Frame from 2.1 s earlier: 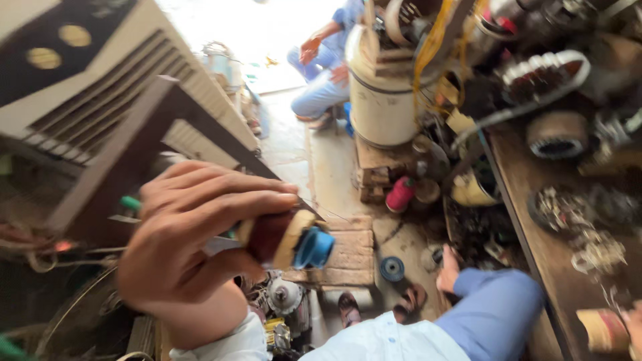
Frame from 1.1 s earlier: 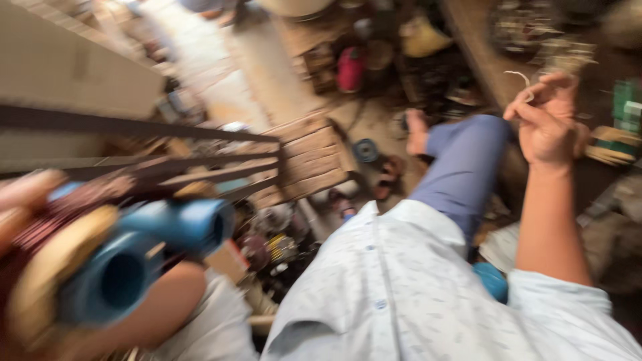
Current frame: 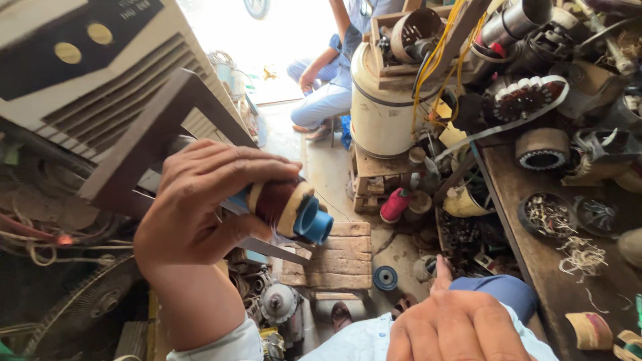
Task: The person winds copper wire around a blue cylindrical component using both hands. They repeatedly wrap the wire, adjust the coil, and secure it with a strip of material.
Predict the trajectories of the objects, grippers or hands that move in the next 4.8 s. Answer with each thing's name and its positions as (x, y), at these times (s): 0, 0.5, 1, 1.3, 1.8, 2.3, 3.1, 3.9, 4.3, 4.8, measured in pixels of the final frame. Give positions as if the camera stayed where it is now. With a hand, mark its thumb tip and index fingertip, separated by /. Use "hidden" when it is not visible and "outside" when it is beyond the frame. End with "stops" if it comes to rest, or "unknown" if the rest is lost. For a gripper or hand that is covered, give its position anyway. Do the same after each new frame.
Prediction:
brown metal winding stand with two blue pipes: (176, 140) (212, 139) (232, 146) (237, 149) (231, 161) (218, 162) (232, 146) (224, 140) (226, 140) (224, 133)
dark red copper wire coil: (275, 201) (292, 215) (309, 229) (310, 229) (307, 232) (304, 227) (302, 221) (289, 210) (294, 212) (277, 191)
thick tan taped curved spacer: (295, 208) (310, 225) (327, 238) (328, 239) (324, 242) (321, 237) (316, 230) (306, 219) (306, 223) (290, 200)
short white string: hidden hidden hidden hidden hidden (430, 317) (296, 198) (318, 180) (321, 187) hidden
left hand: (275, 242)/(291, 170) (279, 259)/(314, 187) (301, 270)/(331, 199) (300, 269)/(331, 200) (295, 277)/(327, 206) (285, 269)/(315, 201) (297, 223)/(309, 199) (301, 169)/(307, 185) (302, 173)/(308, 188) (273, 208)/(286, 182)
right hand: (503, 327)/(496, 347) (506, 357)/outside outside outside outside (430, 310)/(423, 292) (322, 192)/(327, 194) (319, 189)/(332, 177) (331, 202)/(336, 185) (360, 191)/(367, 188)

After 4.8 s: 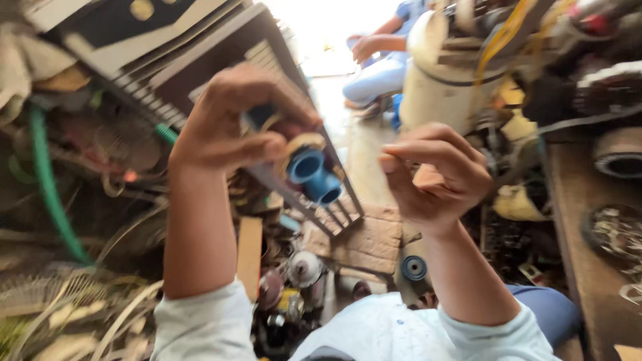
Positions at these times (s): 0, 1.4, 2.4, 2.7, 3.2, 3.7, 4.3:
brown metal winding stand with two blue pipes: (241, 62) (310, 160) (252, 121) (251, 117) (254, 126) (259, 139) (268, 141)
dark red copper wire coil: (289, 131) (273, 112) (329, 197) (320, 192) (323, 204) (332, 220) (333, 218)
thick tan taped curved spacer: (301, 143) (278, 123) hidden hidden (325, 187) hidden hidden
short white string: hidden hidden (352, 185) (356, 187) (360, 197) (372, 217) (376, 198)
left hand: (279, 144)/(301, 127) (253, 136)/(271, 97) (340, 215)/(360, 175) (343, 212)/(365, 140) (343, 222)/(369, 137) (348, 241)/(358, 212) (354, 237)/(356, 211)
right hand: (379, 150)/(387, 147) (312, 140)/(320, 134) (351, 209)/(362, 200) (357, 203)/(363, 196) (363, 210)/(374, 206) (375, 214)/(386, 212) (376, 198)/(381, 194)

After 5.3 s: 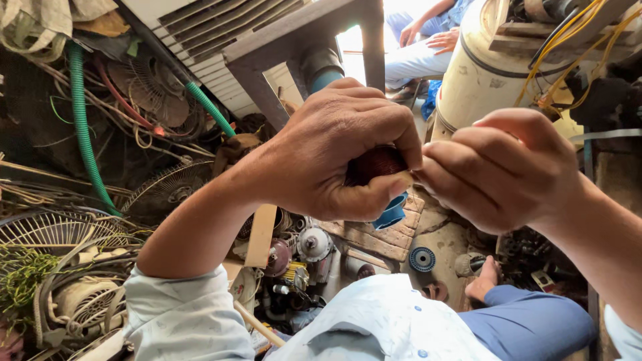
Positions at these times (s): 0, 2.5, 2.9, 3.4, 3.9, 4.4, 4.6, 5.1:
brown metal winding stand with two blue pipes: (321, 72) (327, 79) (344, 158) (341, 105) (344, 91) (373, 100) outside (341, 40)
dark red copper wire coil: (379, 164) (450, 122) (468, 113) (446, 85) (444, 73) (452, 41) hidden hidden
thick tan taped curved spacer: hidden (470, 129) (490, 116) (464, 76) (464, 61) (467, 51) (425, 93) (376, 136)
left hand: (394, 187)/(392, 163) (444, 156)/(519, 66) (445, 148)/(517, 78) (419, 99)/(476, 45) (410, 88)/(473, 26) (456, 98)/(501, 30) (442, 152)/(471, 78) (418, 189)/(415, 130)
right hand: (417, 171)/(418, 160) outside/(624, 357) (450, 176)/(491, 150) (446, 134)/(469, 100) (447, 129)/(473, 93) (424, 122)/(466, 107) (388, 145)/(427, 140) (352, 163)/(408, 136)

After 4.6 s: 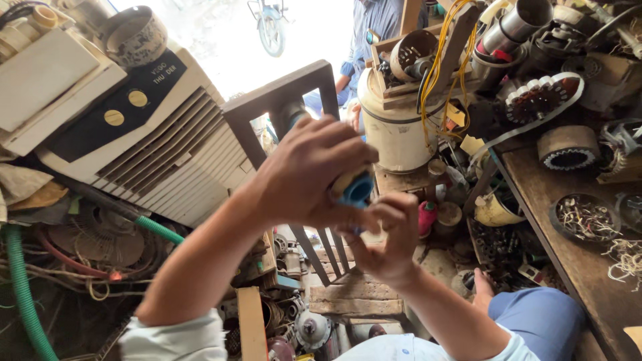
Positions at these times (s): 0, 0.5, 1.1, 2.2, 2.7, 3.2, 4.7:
brown metal winding stand with two blue pipes: (294, 118) (263, 164) (249, 204) (252, 215) (262, 218) (255, 212) (260, 200)
dark red copper wire coil: hidden hidden hidden hidden hidden (299, 297) (319, 133)
thick tan taped curved spacer: (346, 183) (319, 234) (321, 276) (298, 297) (304, 310) (308, 316) (325, 119)
short white string: hidden hidden hidden (344, 259) (343, 284) (352, 282) hidden
left hand: (378, 227)/(376, 159) (371, 269)/(349, 218) (363, 291)/(337, 259) (344, 320)/(323, 272) (338, 338)/(326, 273) outside/(332, 265) (309, 143)/(313, 104)
right hand: (338, 226)/(368, 210) (312, 256)/(350, 216) (322, 276)/(336, 239) (331, 271)/(332, 260) (325, 287)/(331, 276) (335, 286)/(338, 277) (345, 150)/(338, 131)

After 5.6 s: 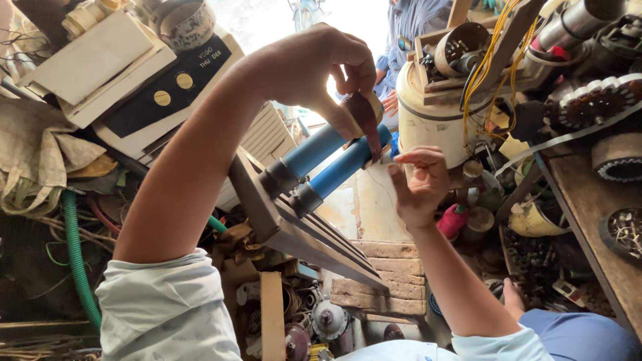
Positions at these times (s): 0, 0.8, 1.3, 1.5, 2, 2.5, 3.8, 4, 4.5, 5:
brown metal winding stand with two blue pipes: (296, 186) (294, 188) (298, 185) (302, 189) (302, 193) (302, 195) (292, 195) (293, 193) (295, 210) (301, 231)
dark red copper wire coil: (365, 122) (357, 125) (358, 128) (358, 133) (360, 137) (354, 150) (332, 178) (330, 184) (340, 196) hidden
thick tan taped curved spacer: (373, 106) (364, 109) (369, 117) (378, 121) (386, 120) (386, 124) (385, 165) (386, 169) (402, 161) (397, 140)
left hand: (351, 132)/(362, 91) (351, 127)/(358, 95) (332, 125)/(355, 105) (335, 128)/(350, 113) (372, 114)/(351, 108) (372, 120)/(339, 117) (340, 169)/(366, 146) (325, 181)/(355, 145) (378, 166)/(380, 153) (379, 155)/(386, 113)
right hand: (392, 164)/(409, 155) (355, 166)/(385, 154) (355, 175)/(383, 165) (358, 174)/(392, 166) (359, 176)/(392, 171) (360, 172)/(390, 168) (390, 196)/(410, 155) (387, 206)/(409, 163) (392, 201)/(414, 160) (388, 189)/(412, 152)

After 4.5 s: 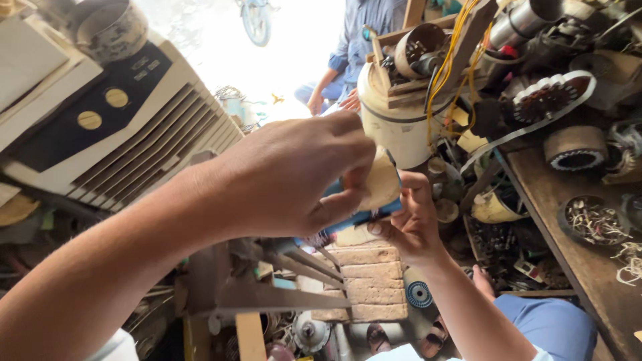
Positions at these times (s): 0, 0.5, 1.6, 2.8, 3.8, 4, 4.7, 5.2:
brown metal winding stand with two blue pipes: (266, 253) (276, 275) (279, 281) (305, 288) (299, 267) (298, 273) (282, 227) (286, 228)
dark red copper wire coil: (319, 237) hidden hidden hidden hidden hidden (295, 210) (295, 210)
thick tan taped curved spacer: (379, 180) (373, 165) (363, 189) (388, 186) (396, 183) stops
left hand: (359, 198)/(359, 182) (360, 187)/(363, 139) (354, 214)/(371, 168) (383, 232)/(383, 127) (302, 232)/(336, 134) (290, 245)/(331, 145) (400, 276)/(385, 238) (383, 232)/(379, 211)
right hand: (373, 225)/(392, 177) (368, 213)/(389, 169) (363, 237)/(385, 194) (385, 236)/(407, 187) (389, 233)/(413, 184) stops

